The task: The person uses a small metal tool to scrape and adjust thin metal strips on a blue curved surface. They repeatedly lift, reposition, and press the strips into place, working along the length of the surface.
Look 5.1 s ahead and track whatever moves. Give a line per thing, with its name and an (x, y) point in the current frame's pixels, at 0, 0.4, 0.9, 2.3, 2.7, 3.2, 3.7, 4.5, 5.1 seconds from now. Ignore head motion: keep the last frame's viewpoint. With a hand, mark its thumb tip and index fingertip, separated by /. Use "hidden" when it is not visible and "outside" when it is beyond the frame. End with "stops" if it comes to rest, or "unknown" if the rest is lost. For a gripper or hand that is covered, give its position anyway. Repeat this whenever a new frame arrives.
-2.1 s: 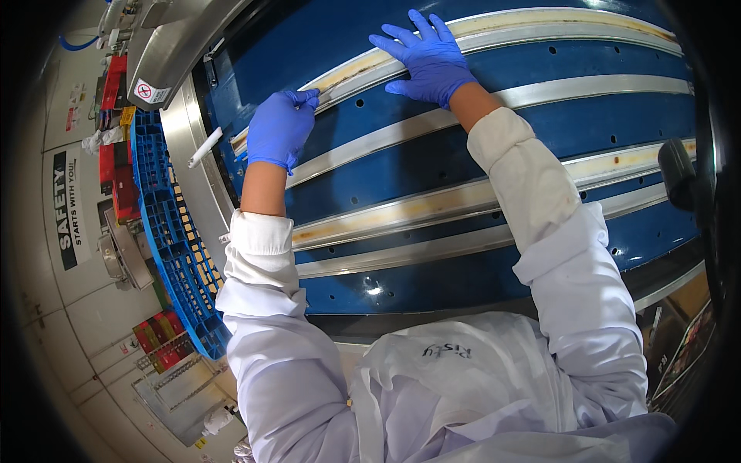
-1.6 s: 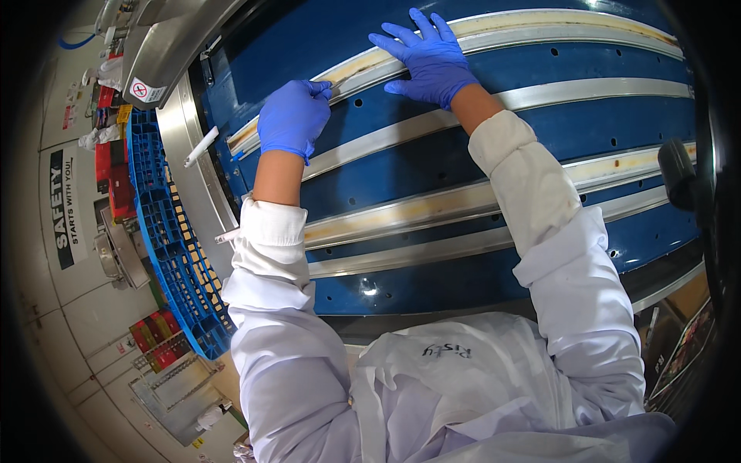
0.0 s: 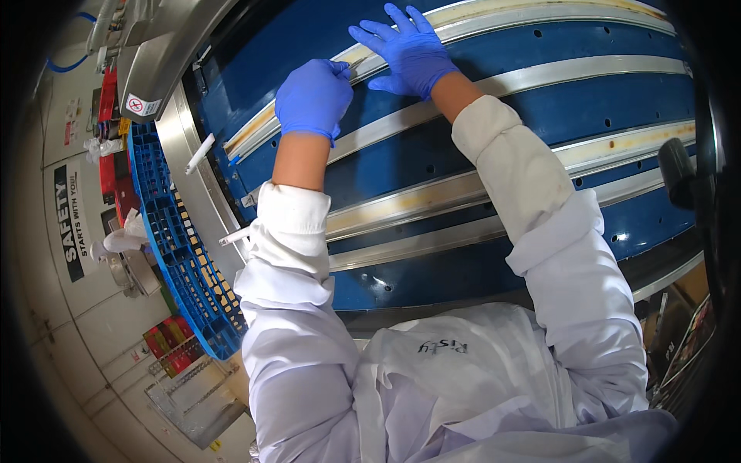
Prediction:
small metal scraper blade: (353, 68) (362, 63) (370, 56) (376, 48) (374, 53) (382, 50) (282, 114) (394, 48) (398, 44)
left hand: (343, 74)/(340, 73) (351, 68)/(349, 68) (360, 60)/(354, 61) (369, 54)/(359, 55) (369, 55)/(359, 57) (372, 56)/(360, 57) (280, 116)/(270, 125) (387, 61)/(383, 57) (391, 49)/(386, 51)
right hand: (373, 78)/(354, 31) (424, 59)/outside (426, 64)/(414, 3) (423, 60)/(408, 3) (421, 62)/(406, 5) (422, 62)/(407, 4) (430, 64)/(412, 3) (473, 53)/(444, 12) (466, 60)/(441, 14)

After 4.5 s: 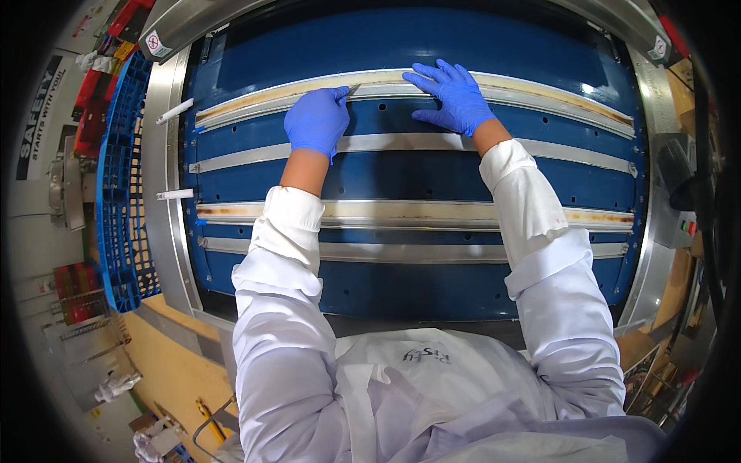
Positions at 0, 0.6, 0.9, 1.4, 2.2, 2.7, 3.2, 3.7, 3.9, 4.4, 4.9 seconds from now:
small metal scraper blade: (353, 89) (358, 87) (364, 88) (372, 87) (388, 86) (399, 86) (408, 85) (417, 84) (422, 82) (424, 84) (328, 93)
left hand: (343, 97)/(343, 94) (350, 90)/(347, 90) (353, 91)/(351, 91) (363, 89)/(359, 89) (379, 89)/(375, 89) (389, 89)/(384, 90) (398, 86)/(392, 86) (407, 87)/(401, 86) (415, 84)/(406, 83) (416, 86)/(407, 85) (320, 92)/(314, 93)
right hand: (416, 112)/(406, 73) (407, 116)/(403, 74) (406, 115)/(401, 73) (406, 116)/(400, 73) (403, 117)/(400, 75) (440, 113)/(438, 67) stops

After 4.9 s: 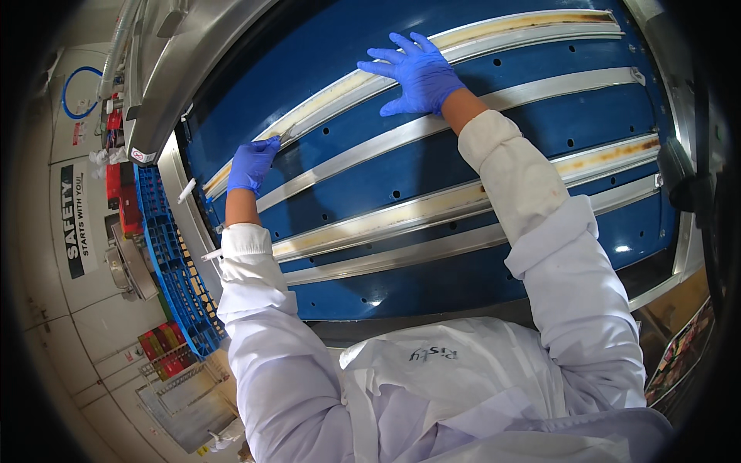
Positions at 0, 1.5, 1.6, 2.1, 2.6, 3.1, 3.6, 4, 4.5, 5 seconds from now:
small metal scraper blade: (286, 133) (364, 84) (364, 86) (353, 93) (371, 81) (370, 84) (358, 79) (394, 47) (351, 80) (379, 94)
left hand: (277, 138)/(276, 138) (356, 92)/(352, 91) (357, 94)/(351, 92) (346, 100)/(340, 99) (360, 89)/(354, 88) (360, 96)/(354, 94) (350, 83)/(344, 77) (381, 77)/(380, 52) (344, 111)/(339, 88) (372, 105)/(369, 94)
right hand: (387, 107)/(363, 62) (429, 87)/(412, 37) (429, 88)/(411, 38) (430, 86)/(411, 37) (429, 90)/(411, 50) (427, 88)/(410, 50) (426, 87)/(412, 47) (411, 51)/(414, 21) outside/(454, 3) (436, 62)/(428, 29)

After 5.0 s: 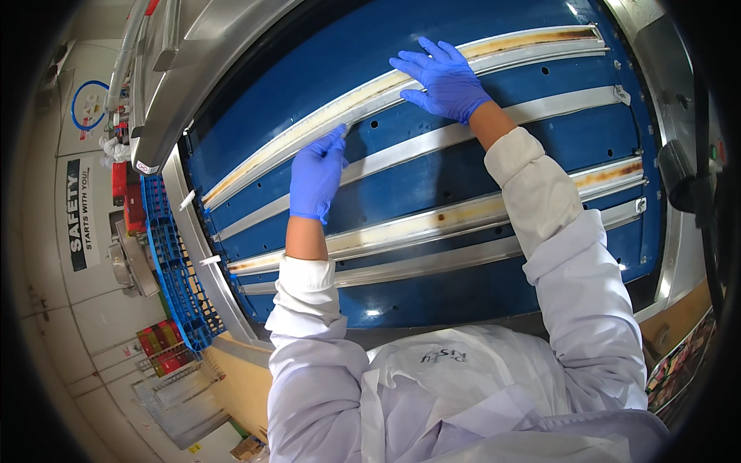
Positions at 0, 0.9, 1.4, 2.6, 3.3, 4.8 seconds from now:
small metal scraper blade: (347, 126) (400, 124) (346, 113) (356, 104) (354, 101) (382, 87)
left hand: (340, 137)/(339, 125) (392, 150)/(394, 129) (336, 129)/(336, 121) (344, 117)/(342, 111) (342, 117)/(338, 109) (370, 97)/(367, 91)
right hand: (404, 91)/(396, 59) (395, 96)/(395, 55) (400, 95)/(382, 72) unknown

